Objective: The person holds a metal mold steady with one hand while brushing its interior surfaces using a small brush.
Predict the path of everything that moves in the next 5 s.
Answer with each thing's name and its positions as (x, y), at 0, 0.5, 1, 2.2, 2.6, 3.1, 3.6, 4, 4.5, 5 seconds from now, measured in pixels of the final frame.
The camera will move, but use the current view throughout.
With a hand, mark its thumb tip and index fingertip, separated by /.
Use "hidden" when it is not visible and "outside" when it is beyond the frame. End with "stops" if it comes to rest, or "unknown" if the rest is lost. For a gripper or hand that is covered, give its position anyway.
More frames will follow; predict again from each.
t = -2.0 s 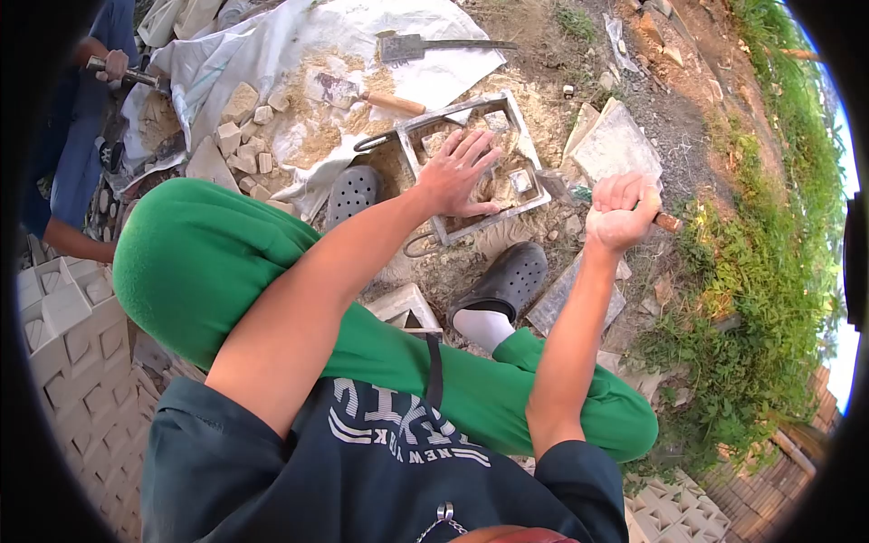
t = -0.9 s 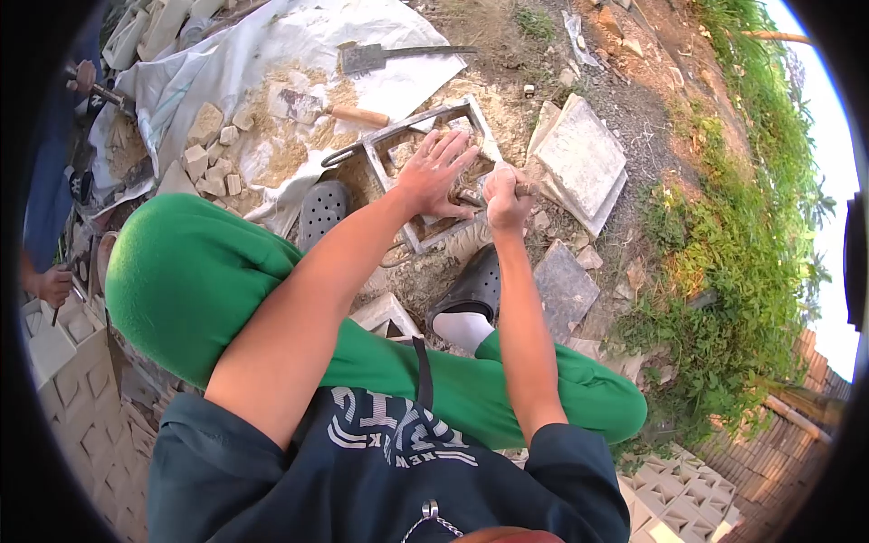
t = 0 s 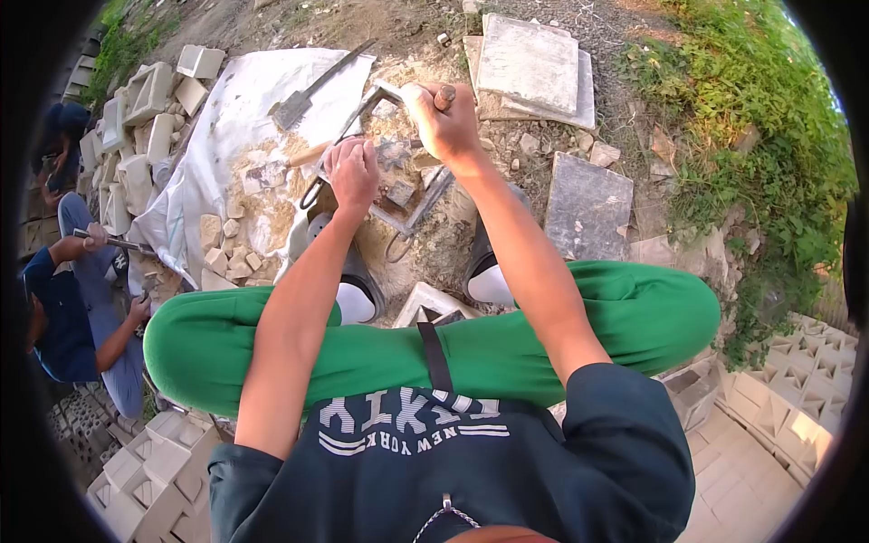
wooden-handled tool with green collar: (440, 111) (439, 115) (443, 115) (411, 139) (408, 143) (424, 130) (412, 136) (414, 130) (431, 113) (420, 118)
left hand: (371, 144)/(367, 149) (361, 147)/(362, 134) (425, 168)/(385, 127) (427, 172)/(378, 127) (429, 171)/(379, 125) (433, 173)/(384, 124) stops
right hand: (406, 90)/(422, 124) (411, 84)/(425, 118) (430, 75)/(428, 109) (391, 121)/(403, 145) (402, 110)/(417, 138) (396, 114)/(407, 139) (388, 121)/(402, 140) (391, 122)/(405, 146) (409, 100)/(416, 123) (395, 115)/(409, 131)

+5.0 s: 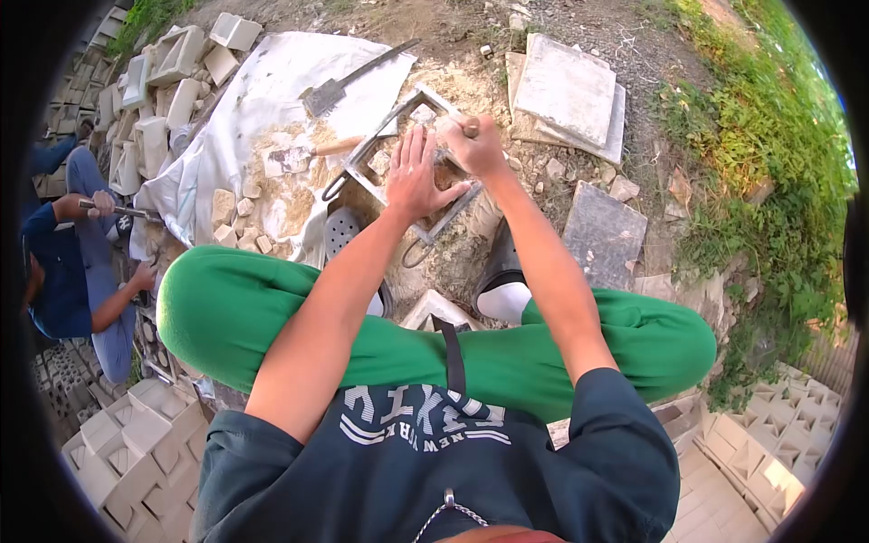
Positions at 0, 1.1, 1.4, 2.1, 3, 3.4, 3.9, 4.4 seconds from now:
wooden-handled tool with green collar: (466, 134) (488, 151) (488, 139) (497, 142) (506, 150) (499, 147) (490, 148) (465, 157)
right hand: (442, 126)/(452, 145) (497, 104)/(492, 136) (520, 79)/(514, 118) (508, 96)/(503, 122) (526, 110)/(526, 137) (504, 107)/(498, 129) (483, 112)/(481, 136) (460, 117)/(465, 154)

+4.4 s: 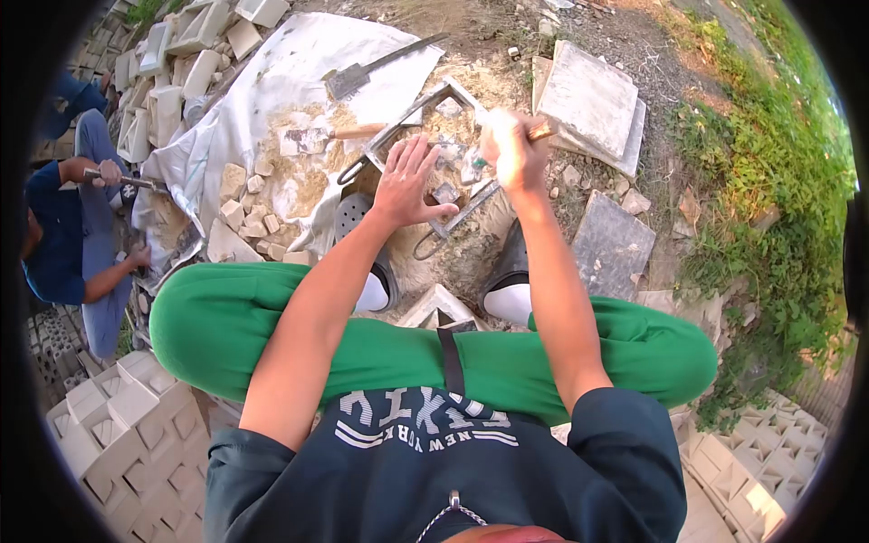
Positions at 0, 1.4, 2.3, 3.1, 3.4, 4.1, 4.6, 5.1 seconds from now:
wooden-handled tool with green collar: (498, 152) (469, 170) (473, 167) (470, 161) (468, 161) (478, 160) (489, 148) (463, 133)
right hand: (498, 112)/(498, 150) (484, 139)/(486, 173) (479, 145)/(480, 172) (467, 147)/(473, 170) (482, 139)/(490, 167) (489, 128)/(496, 159) (519, 106)/(513, 142) (454, 107)/(462, 133)

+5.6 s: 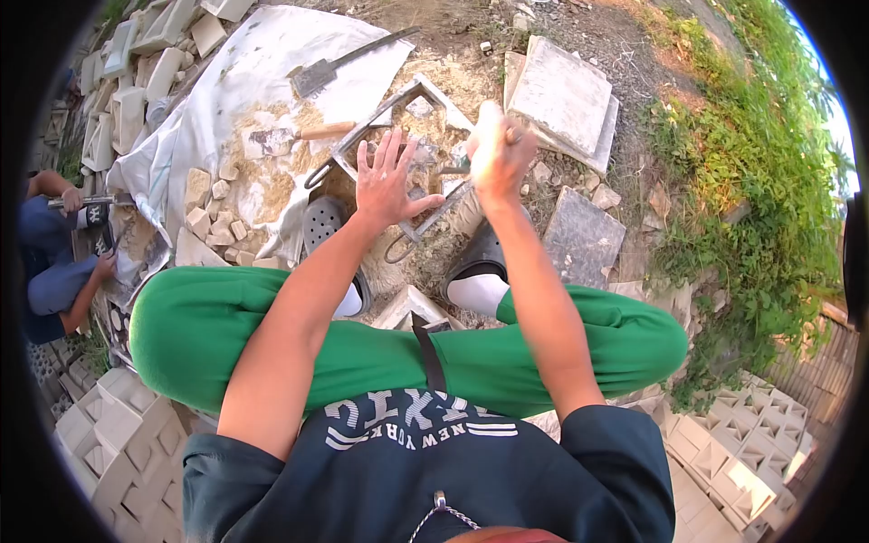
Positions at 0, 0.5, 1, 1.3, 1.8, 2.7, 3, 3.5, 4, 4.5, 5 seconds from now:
wooden-handled tool with green collar: (481, 153) (473, 163) (462, 158) (480, 152) (474, 149) (456, 158) (455, 158) (467, 147) (475, 147) (484, 145) (485, 144)
right hand: (489, 108)/(475, 147) (474, 122)/(468, 158) (455, 117)/(459, 154) (499, 94)/(487, 138) (519, 101)/(490, 139) (447, 129)/(458, 163) (447, 128)/(451, 159) (475, 109)/(481, 146) (483, 109)/(488, 145) (495, 105)/(495, 138) (498, 104)/(500, 141)

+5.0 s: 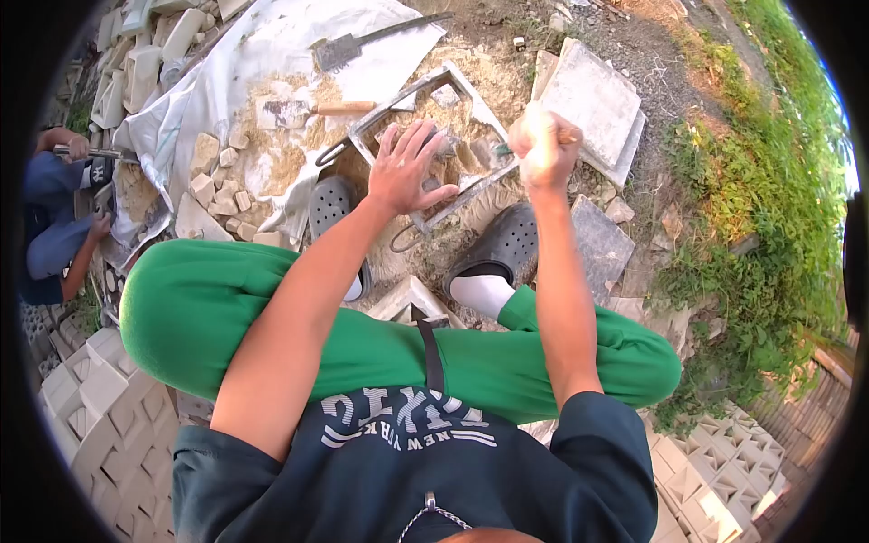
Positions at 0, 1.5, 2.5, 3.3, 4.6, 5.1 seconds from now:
wooden-handled tool with green collar: (515, 147) (471, 160) (487, 162) (474, 157) (499, 156) (485, 159)
left hand: (455, 189)/(439, 133) (452, 193)/(436, 136) (454, 192)/(435, 132) (452, 192)/(434, 134) (454, 195)/(438, 136) (456, 207)/(434, 128)
right hand: (534, 107)/(531, 145) (497, 130)/(493, 163) (518, 127)/(508, 162) (492, 116)/(491, 149) (550, 108)/(523, 147) (476, 132)/(476, 165)

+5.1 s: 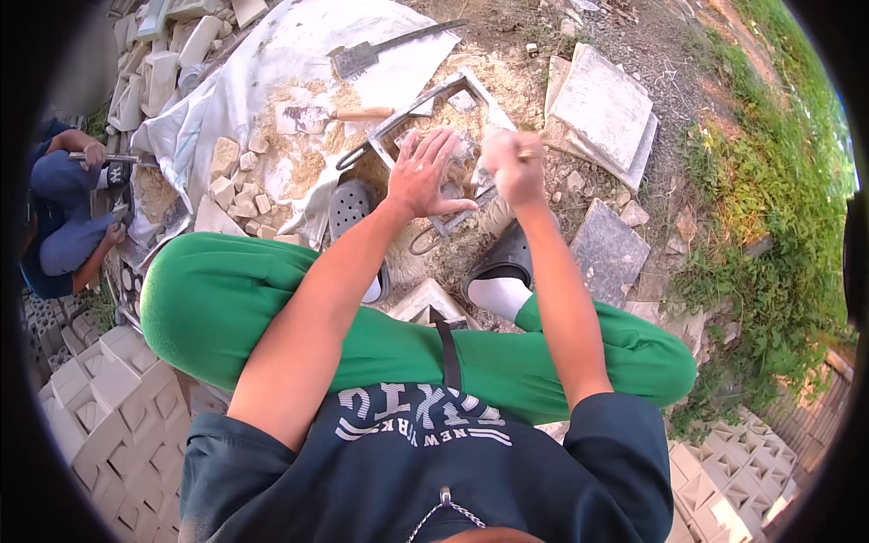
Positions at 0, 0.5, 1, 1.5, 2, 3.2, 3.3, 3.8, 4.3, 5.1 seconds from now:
wooden-handled tool with green collar: (502, 160) (490, 168) (502, 167) (495, 172) (491, 174) (478, 176) (482, 176) (479, 171) (477, 174) (488, 169)
right hand: (493, 134)/(494, 166) (468, 151)/(475, 174) (505, 139)/(502, 173) (497, 140)/(498, 174) (482, 144)/(480, 177) (479, 143)/(478, 174) (500, 143)/(493, 175) (492, 135)/(495, 167) (482, 139)/(480, 173) (508, 130)/(504, 161)

